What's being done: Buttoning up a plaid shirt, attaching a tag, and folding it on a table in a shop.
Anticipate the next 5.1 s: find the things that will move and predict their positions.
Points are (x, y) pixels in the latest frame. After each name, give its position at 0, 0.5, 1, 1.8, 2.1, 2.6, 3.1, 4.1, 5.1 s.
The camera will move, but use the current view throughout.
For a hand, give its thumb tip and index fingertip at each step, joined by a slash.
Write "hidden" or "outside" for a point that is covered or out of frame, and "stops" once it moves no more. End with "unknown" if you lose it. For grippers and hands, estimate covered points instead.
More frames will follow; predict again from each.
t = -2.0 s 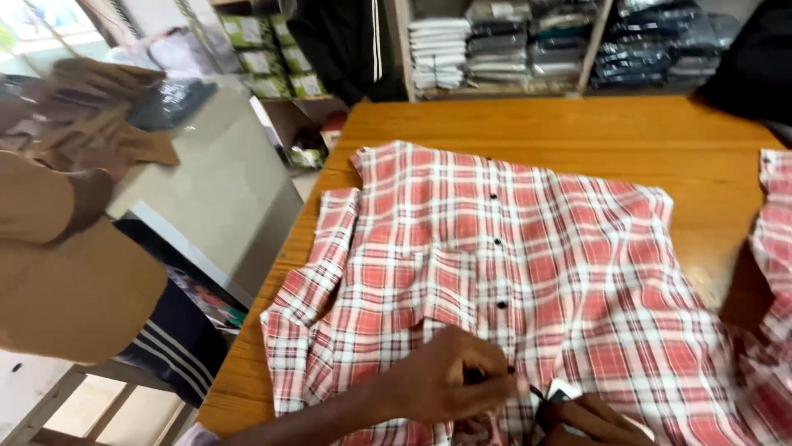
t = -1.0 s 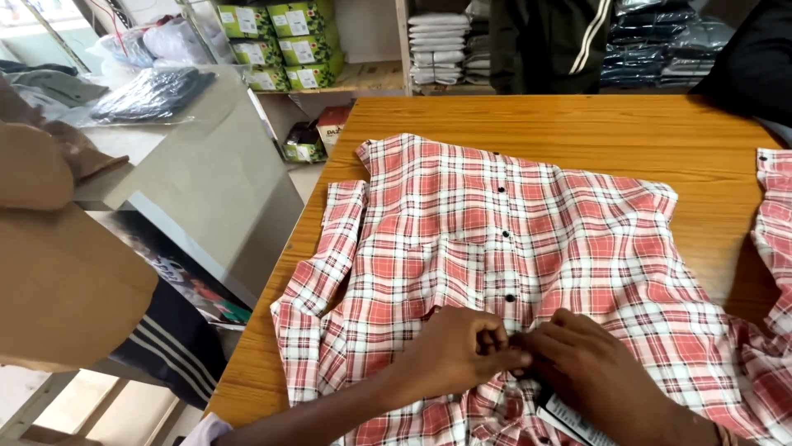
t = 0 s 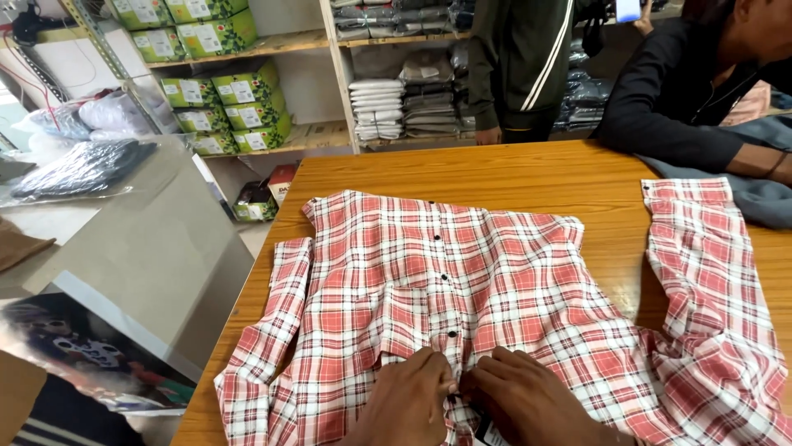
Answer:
red and white plaid shirt: (455, 337) (456, 339) (453, 343) (453, 357) (454, 339) (452, 331) (450, 335) (450, 347) (451, 347)
left hand: (440, 392)/(440, 387) (455, 389)/(447, 393) (431, 394)/(434, 386) (445, 353)/(442, 356) (441, 342)/(440, 351) (444, 342)/(438, 354) (445, 333)/(440, 347) (451, 350)/(446, 351) (445, 353)/(444, 355)
right hand: (480, 409)/(472, 384) (478, 406)/(466, 393) (480, 403)/(475, 391) (466, 361)/(468, 347) (450, 365)/(458, 349) (455, 361)/(458, 349) (452, 354)/(456, 344) (458, 355)/(454, 354) (461, 356)/(452, 353)

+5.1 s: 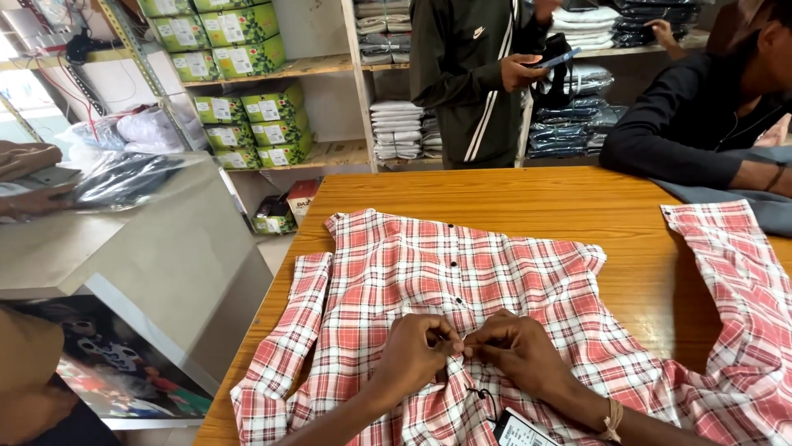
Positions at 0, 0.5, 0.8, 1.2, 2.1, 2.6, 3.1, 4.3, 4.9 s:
left hand: (457, 347)/(457, 349) (470, 339)/(457, 343) (468, 341)/(459, 345) (470, 336)/(456, 344) (467, 334)/(459, 347) (466, 334)/(459, 344) (462, 334)/(452, 326) (455, 300)/(453, 301) (465, 293)/(463, 296)
right hand: (472, 350)/(464, 348) (469, 341)/(468, 340) (469, 345)/(469, 343) (469, 344)/(468, 341) (474, 349)/(471, 346) (476, 350)/(473, 345) (479, 327)/(481, 319) (471, 308)/(474, 303) (475, 296)/(474, 302)

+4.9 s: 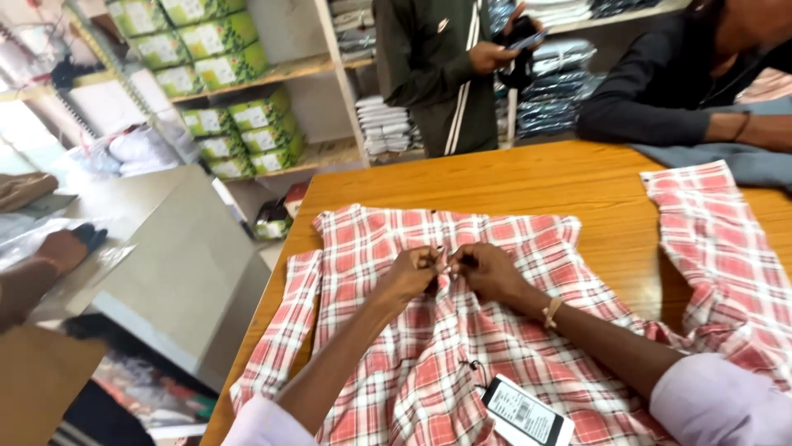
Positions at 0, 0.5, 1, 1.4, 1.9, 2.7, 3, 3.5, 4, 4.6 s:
red and white plaid shirt: (452, 322) (460, 322) (457, 324) (458, 330) (452, 322) (466, 298) (470, 299) (469, 283) (470, 282) (472, 291)
left hand: (445, 264)/(445, 268) (440, 272)/(441, 261) (448, 251)/(434, 245) (442, 247)/(440, 238) (404, 212)/(395, 202) (357, 184)/(340, 140) (353, 206)/(340, 162) (406, 239)/(391, 220) (407, 237)/(396, 222) (409, 239)/(397, 224)
right hand: (453, 265)/(453, 271) (456, 262)/(455, 268) (450, 267)/(454, 272) (447, 249)/(456, 242) (453, 232)/(456, 221) (508, 203)/(505, 195) (516, 191)/(528, 188) (506, 188)/(518, 202) (513, 200)/(543, 207) (560, 207)/(571, 217)

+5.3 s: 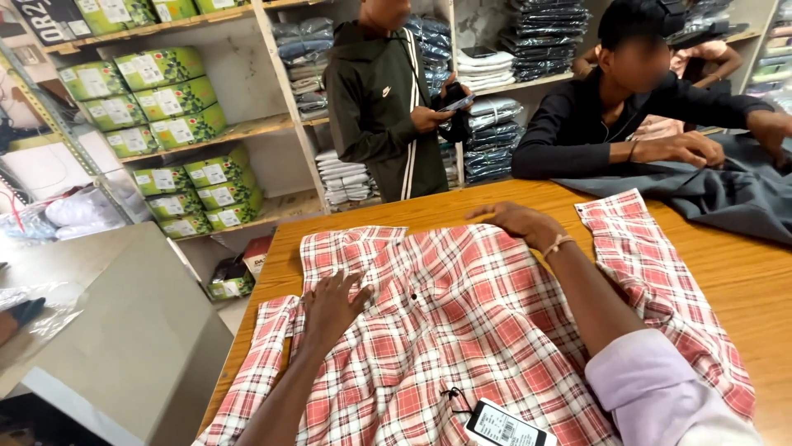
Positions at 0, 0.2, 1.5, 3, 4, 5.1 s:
red and white plaid shirt: (436, 341) (439, 335) (437, 337) (449, 354) (429, 356) (428, 353)
left hand: (370, 290)/(358, 276) (368, 290)/(356, 274) (371, 283)/(362, 271) (381, 286)/(370, 267) (411, 317)/(386, 318) (407, 318)/(400, 320)
right hand: (479, 221)/(468, 217) (506, 161)/(506, 159) (438, 239)/(443, 257) (467, 314)/(460, 295) (415, 318)/(410, 310) (420, 313)/(418, 310)

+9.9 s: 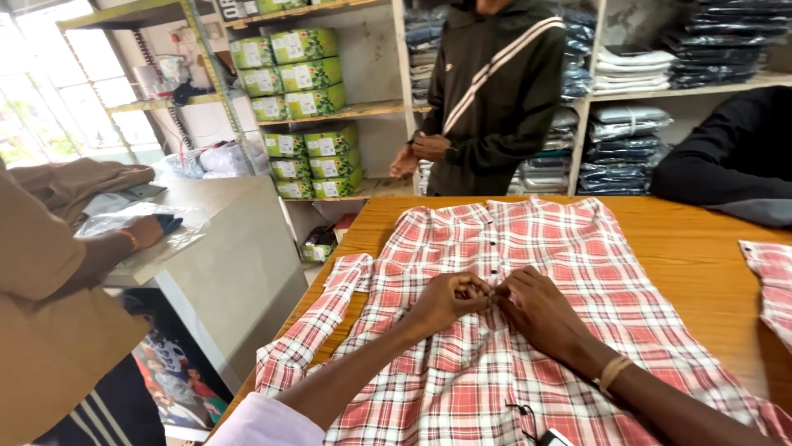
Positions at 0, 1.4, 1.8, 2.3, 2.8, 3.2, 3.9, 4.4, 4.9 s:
red and white plaid shirt: (502, 342) (493, 315) (496, 318) (494, 321) (484, 324) (494, 315) (494, 315) (500, 318) (506, 327)
left hand: (488, 304)/(488, 297) (496, 303)/(482, 300) (496, 310)/(483, 308) (497, 315)/(486, 302) (505, 304)/(496, 290) (507, 310)/(506, 287) (496, 299)/(503, 287) (497, 298)/(495, 286) (499, 301)/(488, 293)

